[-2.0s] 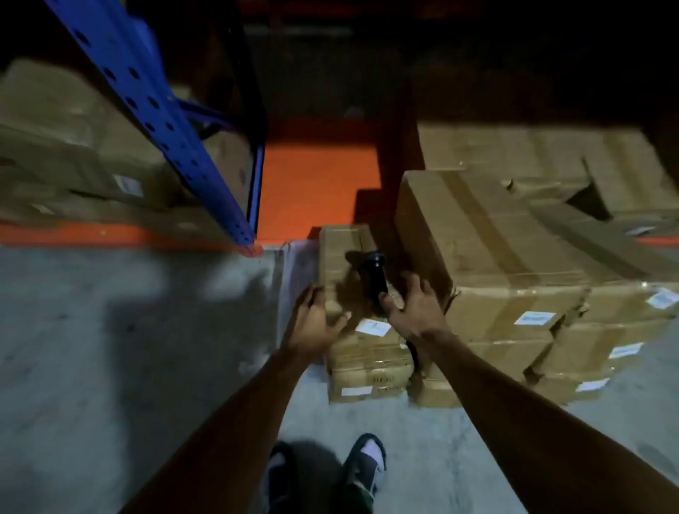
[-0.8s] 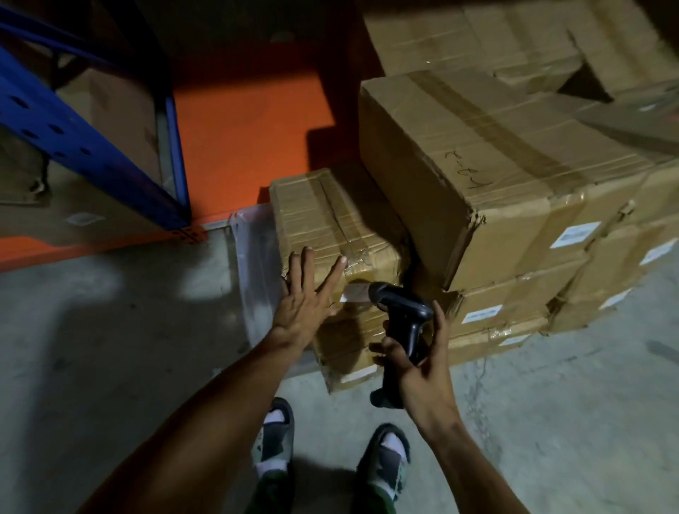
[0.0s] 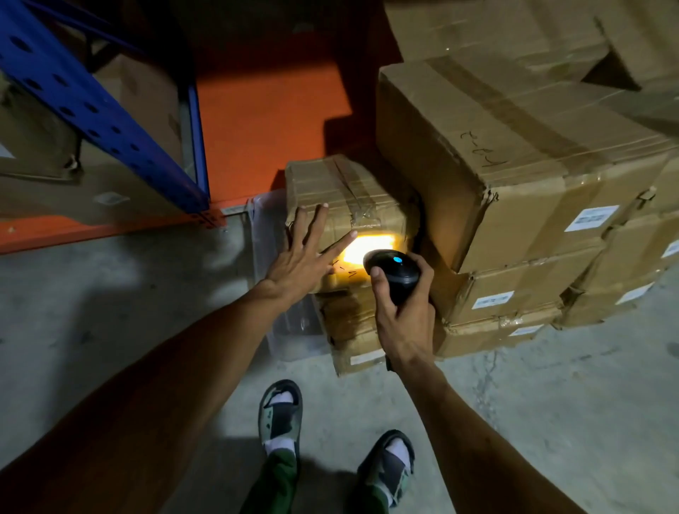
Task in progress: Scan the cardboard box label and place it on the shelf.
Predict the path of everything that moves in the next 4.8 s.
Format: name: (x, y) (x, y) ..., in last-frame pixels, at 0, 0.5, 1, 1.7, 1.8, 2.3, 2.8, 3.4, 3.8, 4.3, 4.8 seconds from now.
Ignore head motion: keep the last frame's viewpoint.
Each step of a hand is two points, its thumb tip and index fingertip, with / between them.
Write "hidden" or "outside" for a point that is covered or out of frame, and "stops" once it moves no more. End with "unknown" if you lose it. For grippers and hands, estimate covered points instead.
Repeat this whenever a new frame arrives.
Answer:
black handheld barcode scanner: (396, 280) (398, 285) (390, 307) (376, 304) (378, 302) (393, 312) (365, 290) (370, 290) (375, 304) stops
small worn cardboard box with tilted label: (350, 217) (351, 218) (347, 224) (345, 222) (345, 220) (346, 216) (343, 213) (341, 213) (336, 211) (321, 200) (314, 201)
left hand: (333, 268)/(350, 225) (334, 270)/(349, 228) (330, 271)/(350, 229) (322, 263)/(347, 220) (322, 260)/(345, 215) (320, 257)/(342, 212) (323, 245)/(341, 200) (324, 245)/(343, 199) (325, 245)/(305, 173) (305, 157)/(286, 151) (297, 177)/(267, 156)
right hand: (377, 272)/(406, 252) (379, 293)/(412, 257) (376, 312)/(401, 281) (358, 320)/(397, 286) (360, 314)/(400, 281) (385, 306)/(411, 288) (358, 304)/(378, 273) (367, 301)/(394, 284) (376, 179)/(412, 172) (347, 162)/(372, 165) (347, 170)/(372, 151)

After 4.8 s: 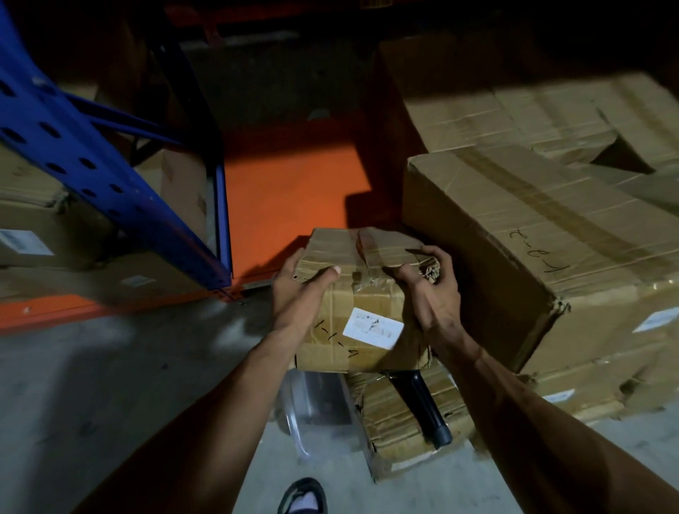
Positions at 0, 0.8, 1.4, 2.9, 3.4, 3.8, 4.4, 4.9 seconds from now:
black handheld barcode scanner: (420, 404) (420, 404) (420, 404) (420, 404) (420, 404) (420, 404) (420, 404) (415, 391)

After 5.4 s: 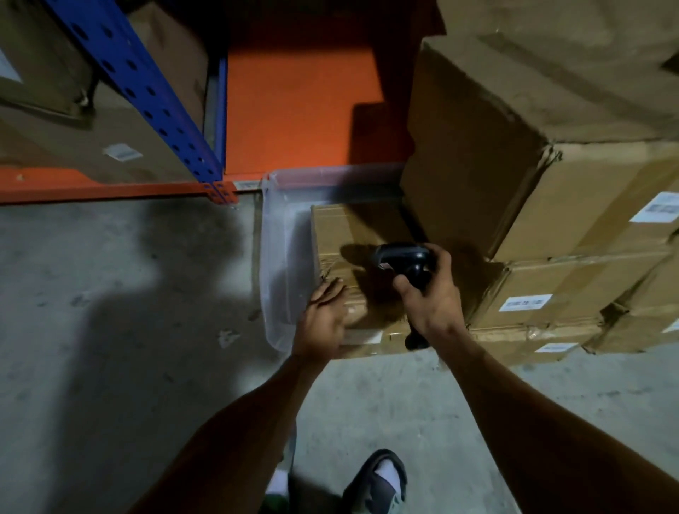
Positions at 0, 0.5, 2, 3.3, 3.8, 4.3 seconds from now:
black handheld barcode scanner: (410, 273) (402, 267) (383, 224) (590, 88) stops
small cardboard box marked 7480: (363, 276) (371, 228) (355, 218) (357, 224) (346, 251) (348, 272)
left hand: (348, 306)/(351, 292) (335, 207)/(357, 183) (317, 234)/(342, 173) (311, 263)/(336, 189) (333, 227)/(326, 217) (337, 274)/(320, 246)
right hand: (399, 277)/(422, 243) (382, 273)/(415, 231) (367, 241)/(393, 187) (396, 179)/(424, 151) (373, 221)/(392, 223) (376, 274)/(401, 254)

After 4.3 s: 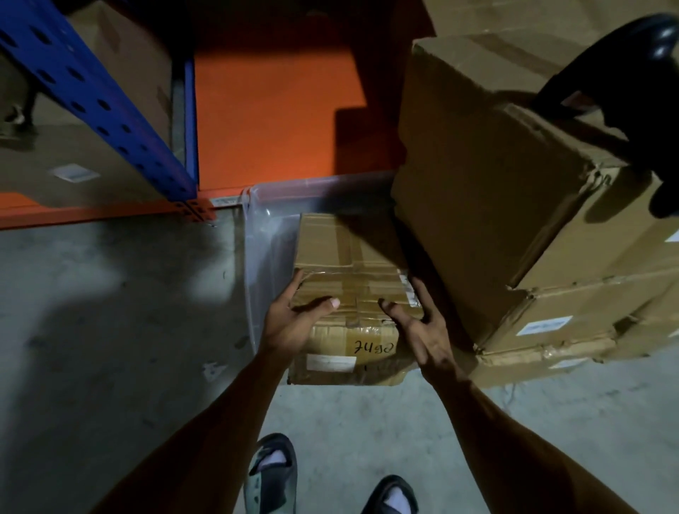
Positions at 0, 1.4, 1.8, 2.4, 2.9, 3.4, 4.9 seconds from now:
black handheld barcode scanner: (640, 98) (640, 98) hidden hidden hidden hidden outside

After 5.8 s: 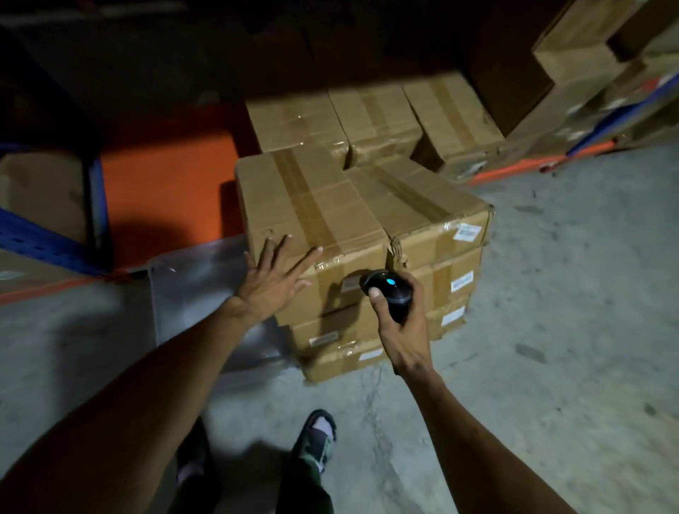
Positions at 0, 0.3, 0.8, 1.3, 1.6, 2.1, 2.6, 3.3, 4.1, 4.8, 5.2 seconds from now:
black handheld barcode scanner: (392, 295) (379, 314) (381, 315) (385, 307) (363, 276) (355, 285) stops
long taped cardboard box with handwriting: (310, 228) (310, 228) (310, 228) (282, 238) (257, 240) (255, 239) (249, 240) (209, 223) hidden hidden hidden
left hand: (309, 281)/(313, 246) (312, 278)/(313, 245) (316, 282)/(310, 242) (261, 292)/(261, 270) (226, 292)/(229, 275) (224, 303)/(227, 257) (211, 268)/(197, 248) (111, 263)/(67, 210) unknown
right hand: (373, 292)/(394, 271) (361, 314)/(383, 292) (361, 317)/(387, 293) (369, 321)/(393, 285) (352, 282)/(372, 257) (323, 252)/(352, 231) (263, 259)/(279, 236) (272, 243)/(281, 200) unknown

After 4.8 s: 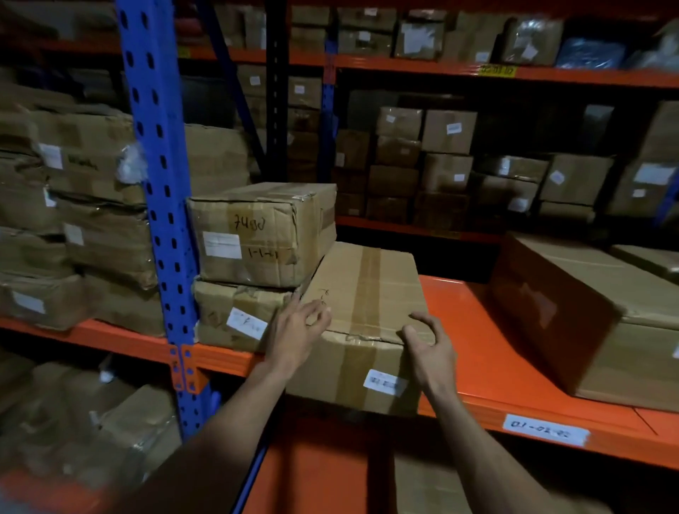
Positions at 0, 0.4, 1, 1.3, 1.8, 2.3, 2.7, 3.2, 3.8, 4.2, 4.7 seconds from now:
long taped cardboard box with handwriting: (363, 323) (362, 306) (367, 300) (362, 310) hidden hidden hidden hidden hidden hidden hidden
left hand: (329, 310)/(326, 309) (336, 336)/(322, 299) (339, 336)/(330, 292) outside/(338, 473) outside outside outside outside outside outside outside
right hand: (402, 328)/(406, 313) (375, 346)/(389, 311) (379, 342)/(393, 303) outside/(444, 478) outside outside outside outside outside outside outside

